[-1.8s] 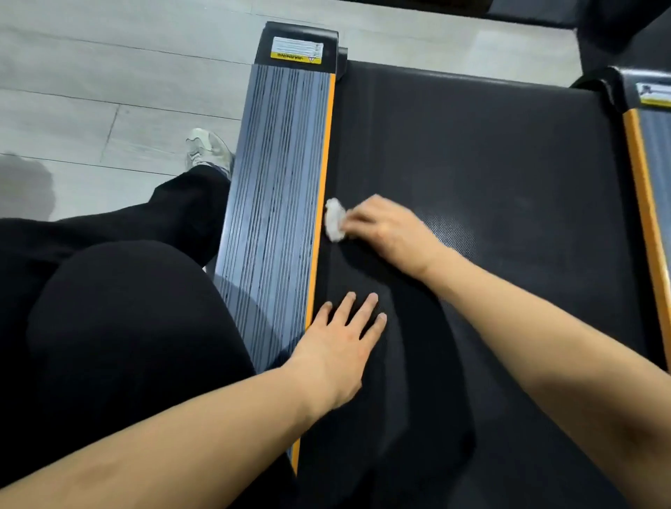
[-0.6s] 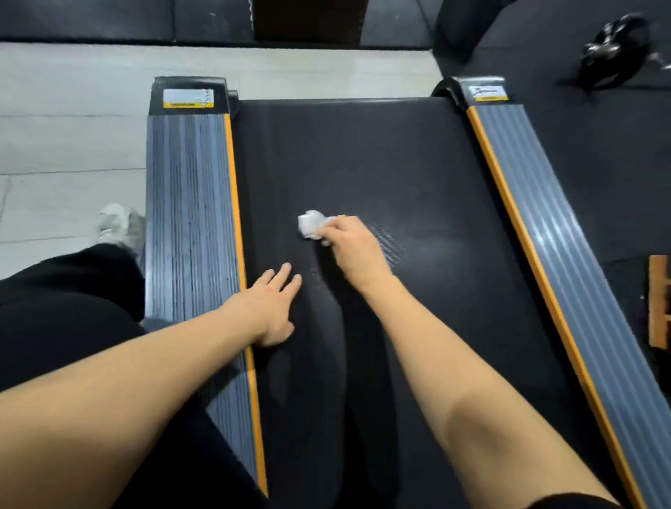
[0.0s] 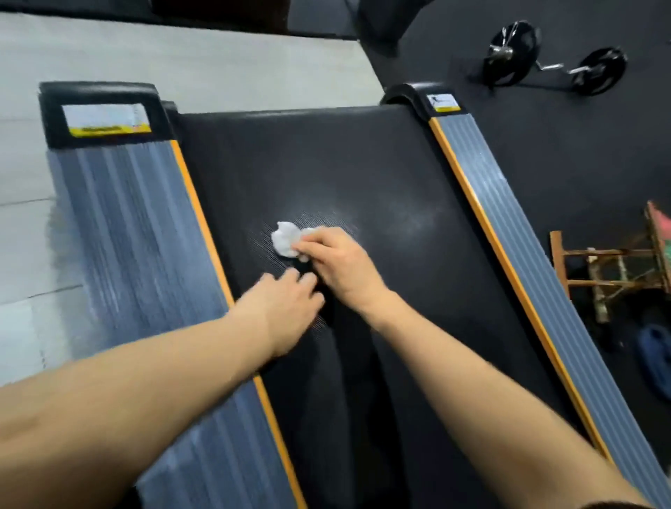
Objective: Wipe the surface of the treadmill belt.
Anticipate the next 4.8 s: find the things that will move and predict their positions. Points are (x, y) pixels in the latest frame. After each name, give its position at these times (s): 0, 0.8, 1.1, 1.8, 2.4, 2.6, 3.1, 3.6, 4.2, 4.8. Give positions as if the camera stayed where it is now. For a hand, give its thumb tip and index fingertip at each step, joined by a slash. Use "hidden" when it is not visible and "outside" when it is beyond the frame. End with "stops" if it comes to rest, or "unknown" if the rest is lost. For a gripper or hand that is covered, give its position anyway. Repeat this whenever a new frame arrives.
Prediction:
crumpled white wet wipe: (288, 239) (324, 226) (320, 222) (284, 233) (383, 191) (247, 225) (308, 181) (276, 150) (203, 174) (193, 118)
left hand: (303, 316)/(310, 290) (303, 322)/(319, 275) (317, 310)/(333, 263) (307, 324)/(324, 271) (299, 330)/(312, 275) (293, 337)/(298, 284) (295, 319)/(286, 266) (241, 272)/(245, 229) (252, 253)/(238, 243) (255, 242)/(245, 221)
right hand: (316, 249)/(306, 245) (342, 239)/(328, 234) (342, 241)/(335, 234) (300, 244)/(286, 245) (388, 211)/(382, 203) (263, 236)/(246, 230) (322, 194)/(307, 190) (297, 170)/(279, 164) (229, 184)/(204, 181) (221, 143)/(199, 132)

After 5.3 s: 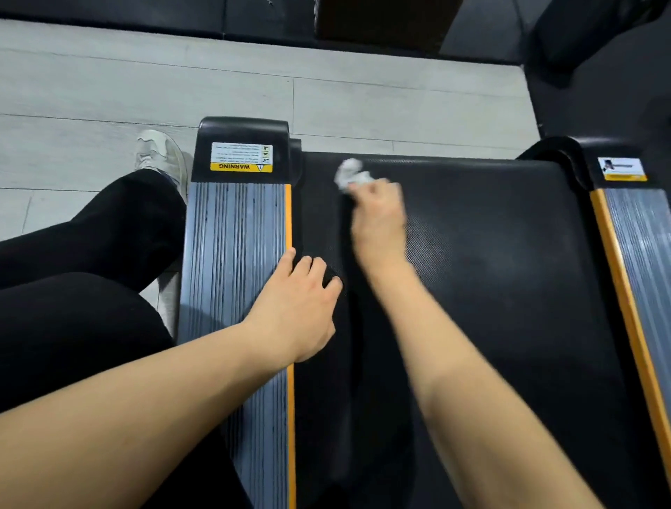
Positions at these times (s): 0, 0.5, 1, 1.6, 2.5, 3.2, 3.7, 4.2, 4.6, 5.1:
crumpled white wet wipe: (351, 175) (444, 200) (470, 209) (342, 246) (369, 296) (497, 274) (483, 210) (490, 185) (474, 168) (459, 159)
left hand: (335, 310)/(336, 269) (331, 312)/(341, 266) (331, 316)/(339, 268) (330, 305)/(325, 275) (332, 314)/(342, 273) (424, 270)/(437, 239) (429, 252)/(441, 214) stops
right hand: (369, 207)/(352, 194) (460, 232)/(433, 207) (479, 228)/(478, 217) (357, 258)/(343, 243) (380, 305)/(368, 292) (515, 282)/(502, 262) (490, 216)/(479, 206) (511, 195)/(503, 186) (482, 192)/(468, 180) (465, 171)/(454, 165)

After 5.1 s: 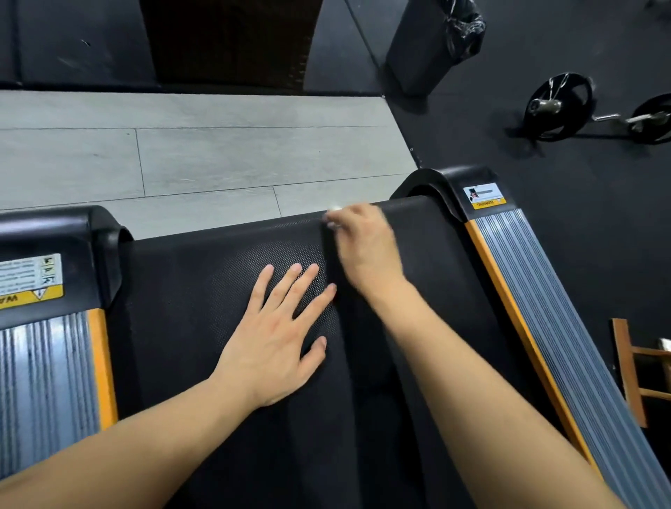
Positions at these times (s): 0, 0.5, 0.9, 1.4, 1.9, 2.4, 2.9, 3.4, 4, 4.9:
crumpled white wet wipe: (333, 215) (406, 219) (426, 212) (410, 186) (316, 206) (366, 200) (238, 220) (275, 220) (173, 229) (137, 294)
left hand: (322, 339)/(327, 290) (267, 261)/(273, 237) (267, 265)/(278, 229) (264, 265)/(275, 229) (263, 265)/(275, 228) (266, 266)/(277, 231) (213, 305)/(227, 266) (199, 360)/(217, 268) (188, 356)/(206, 284) (137, 392)/(168, 374)
right hand: (343, 228)/(331, 222) (419, 235)/(412, 215) (442, 213)/(428, 209) (420, 185)/(411, 182) (319, 205)/(310, 213) (377, 198)/(364, 200) (254, 221)/(236, 222) (286, 230)/(275, 222) (179, 223)/(164, 230) (178, 306)/(137, 307)

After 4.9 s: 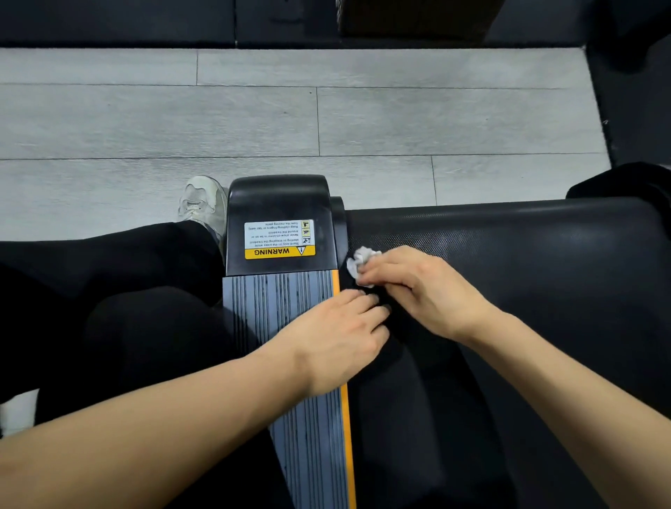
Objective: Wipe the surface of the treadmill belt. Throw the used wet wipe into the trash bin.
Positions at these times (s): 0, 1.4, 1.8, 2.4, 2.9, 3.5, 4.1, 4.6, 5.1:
crumpled white wet wipe: (362, 263) (486, 285) (546, 315) (372, 320) (237, 148) hidden hidden hidden hidden
left hand: (362, 342)/(373, 331) (350, 305)/(357, 274) (346, 299)/(359, 270) (316, 323)/(337, 286) (124, 79)/(154, 57) unknown
right hand: (391, 280)/(362, 275) (481, 299)/(466, 293) (546, 333)/(530, 314) (386, 344)/(372, 311) (235, 155)/(230, 114) unknown

